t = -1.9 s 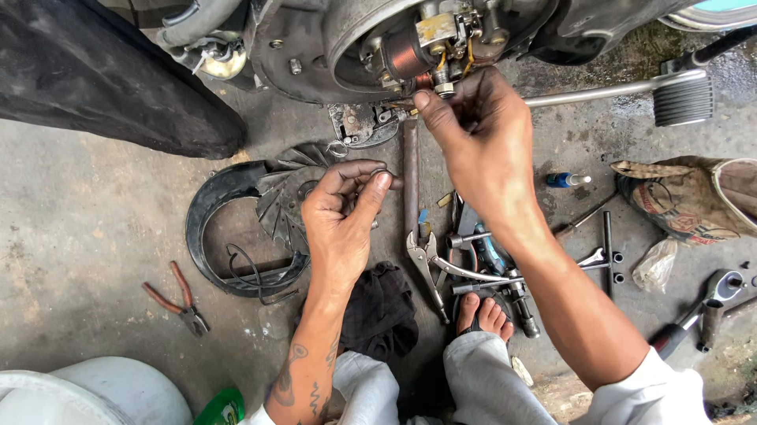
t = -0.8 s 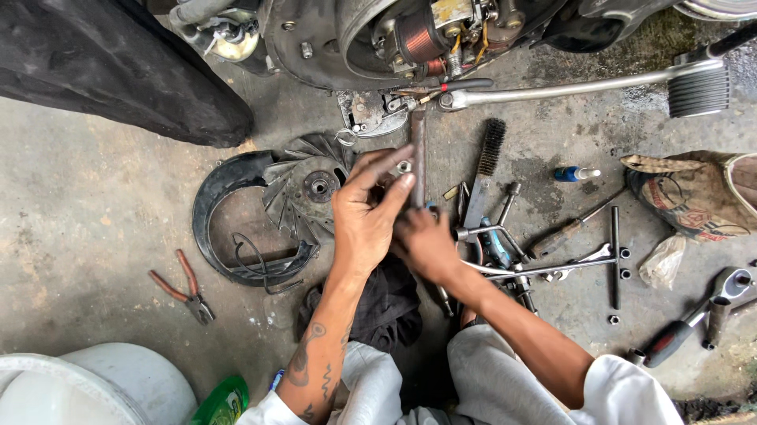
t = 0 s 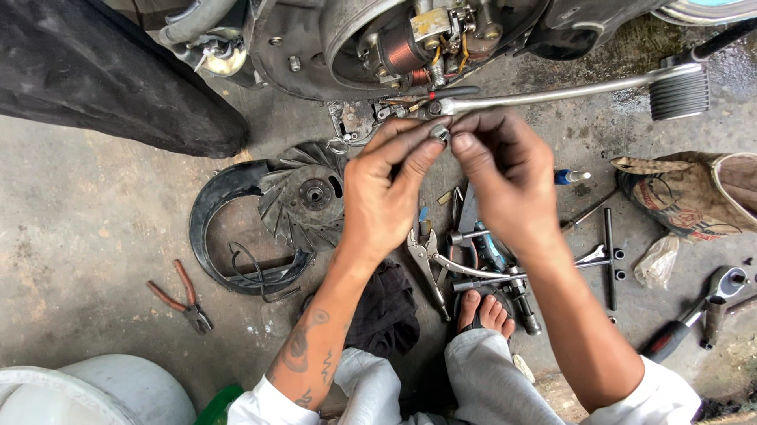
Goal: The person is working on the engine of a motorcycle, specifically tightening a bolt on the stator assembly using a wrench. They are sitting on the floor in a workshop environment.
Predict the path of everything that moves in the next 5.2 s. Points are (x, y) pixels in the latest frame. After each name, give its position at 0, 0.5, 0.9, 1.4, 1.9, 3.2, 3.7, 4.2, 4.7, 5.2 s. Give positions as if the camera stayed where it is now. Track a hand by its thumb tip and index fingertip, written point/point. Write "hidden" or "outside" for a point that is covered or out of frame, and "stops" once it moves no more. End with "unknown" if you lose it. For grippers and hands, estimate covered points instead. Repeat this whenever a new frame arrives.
silver hex nut: (439, 133) (440, 96) (437, 90) stops
left hand: (436, 141)/(446, 123) (431, 108)/(426, 88) (410, 107)/(412, 91) (419, 111)/(415, 87) (426, 100)/(427, 88) (394, 115)/(414, 116) (400, 133)/(417, 134) (383, 134)/(404, 130) (389, 129)/(409, 128) (389, 130)/(404, 121)
right hand: (457, 136)/(454, 132) (438, 105)/(455, 90) (430, 98)/(453, 88) (433, 98)/(454, 91) (439, 97)/(457, 89) (433, 99)/(451, 108) (439, 85)/(424, 111) (445, 94)/(450, 118) (450, 77)/(421, 99) (453, 72)/(425, 104)

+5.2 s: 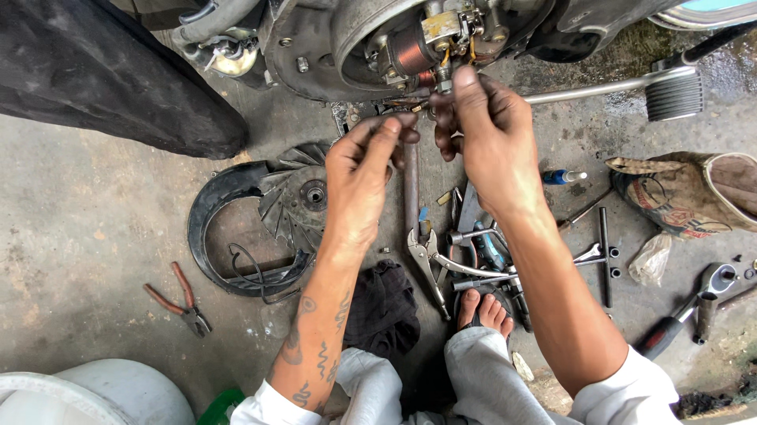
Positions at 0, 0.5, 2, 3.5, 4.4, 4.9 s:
left hand: (397, 129)/(410, 120) (441, 104)/(428, 84) (439, 101)/(433, 88) (444, 99)/(437, 89) (434, 103)/(434, 89) (439, 101)/(430, 86)
right hand: (462, 71)/(433, 103) (460, 83)/(439, 95) (441, 89)/(454, 111) (456, 83)/(452, 108) (447, 91)/(450, 116) (452, 85)/(441, 98)

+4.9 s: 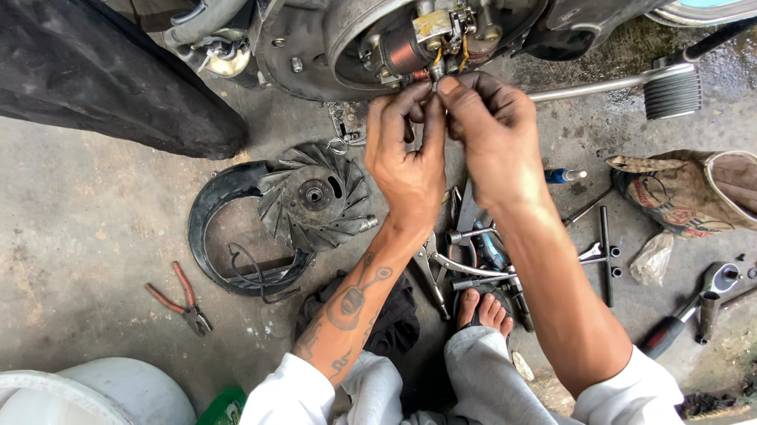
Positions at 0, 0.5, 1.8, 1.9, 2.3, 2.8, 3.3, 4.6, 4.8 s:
silver hex nut: hidden (439, 87) (440, 87) (441, 87) (441, 87) (441, 87) hidden hidden (463, 109)
left hand: (431, 100)/(422, 85) (429, 98)/(419, 80) (439, 97)/(430, 79) (440, 96)/(431, 81) (437, 97)/(428, 89) (424, 108)/(425, 96) (429, 97)/(427, 82) (411, 107)/(416, 91) (426, 115)/(428, 121)
right hand: (444, 84)/(433, 97) (436, 92)/(445, 97) (452, 85)/(443, 106) (452, 82)/(445, 101) (428, 83)/(436, 96) (430, 100)/(451, 98) (449, 90)/(437, 123) (473, 94)/(440, 101) (451, 119)/(462, 83)

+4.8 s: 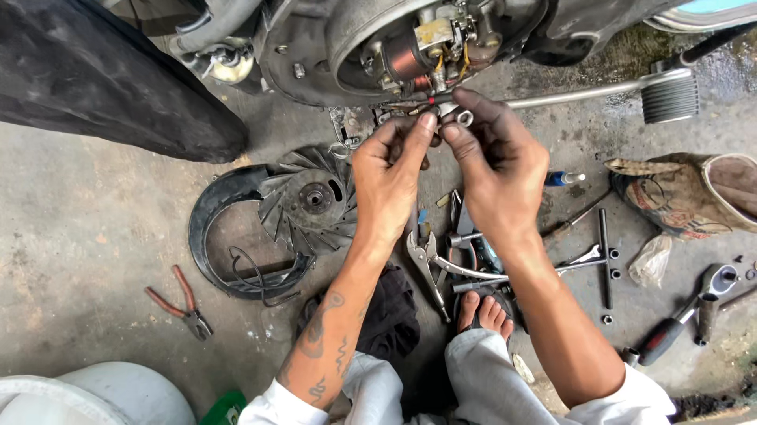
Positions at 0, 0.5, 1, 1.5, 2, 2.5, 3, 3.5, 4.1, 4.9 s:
silver hex nut: (465, 118) (442, 99) stops
left hand: (428, 124)/(431, 129) (423, 113)/(426, 100) (423, 107)/(428, 100) (440, 102)/(438, 106) (428, 104)/(435, 113) (432, 105)/(438, 118) (432, 108)/(440, 113) (428, 107)/(440, 115) (434, 106)/(440, 118) (417, 108)/(421, 97)
right hand: (453, 128)/(465, 93) (441, 108)/(454, 80) (435, 104)/(443, 103) (451, 94)/(438, 130) (446, 101)/(446, 96) (454, 94)/(454, 84) (452, 94)/(453, 86) (450, 102)/(455, 90) (451, 99)/(459, 87) (436, 110)/(455, 100)

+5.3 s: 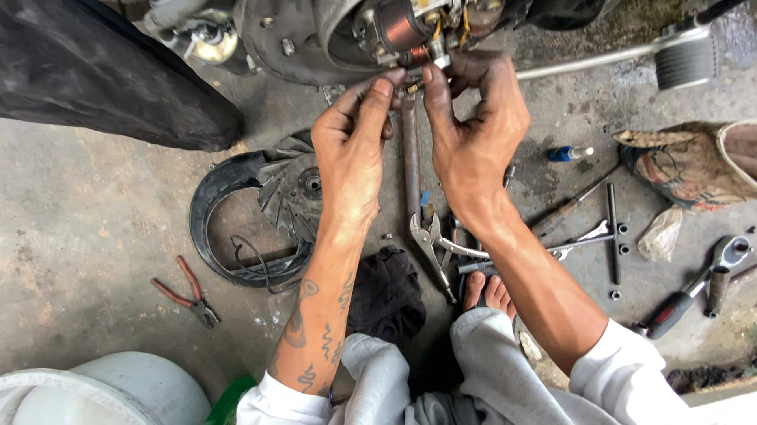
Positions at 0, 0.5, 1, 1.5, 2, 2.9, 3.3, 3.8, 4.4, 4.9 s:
left hand: (384, 86)/(397, 73) (388, 88)/(407, 82) (377, 79)/(393, 71) (377, 72)/(398, 63) (374, 73)/(396, 65) (389, 87)/(393, 70) (434, 76)/(439, 56) (371, 79)/(383, 71) (444, 61)/(461, 83) (451, 51)/(464, 84)
right hand: (434, 69)/(449, 73) (447, 54)/(425, 65) (450, 46)/(435, 80) (447, 44)/(426, 87) (457, 46)/(434, 75) (464, 53)/(448, 108) (447, 68)/(447, 60) (456, 36)/(458, 67) (517, 71)/(458, 114) (529, 103)/(482, 143)

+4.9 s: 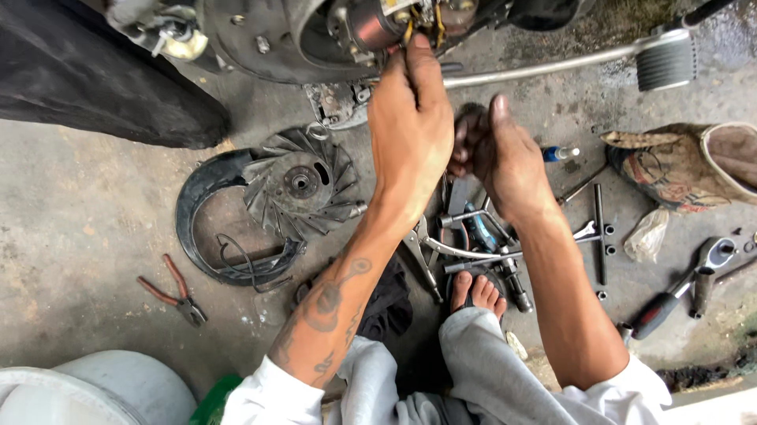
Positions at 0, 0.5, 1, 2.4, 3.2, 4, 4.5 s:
silver hex nut: hidden hidden hidden hidden (408, 139) (414, 73) (409, 63)
left hand: (419, 44)/(437, 78) (394, 69)/(434, 108) (390, 90)/(420, 104) (398, 199)/(396, 201) (402, 129)/(405, 126) (399, 76)/(400, 69) (392, 73)/(392, 64)
right hand: (503, 98)/(458, 139) (497, 101)/(460, 133) (409, 114)/(415, 88) (418, 214)/(421, 196) (408, 146)/(415, 145) (410, 80)/(427, 67) (407, 68)/(424, 61)

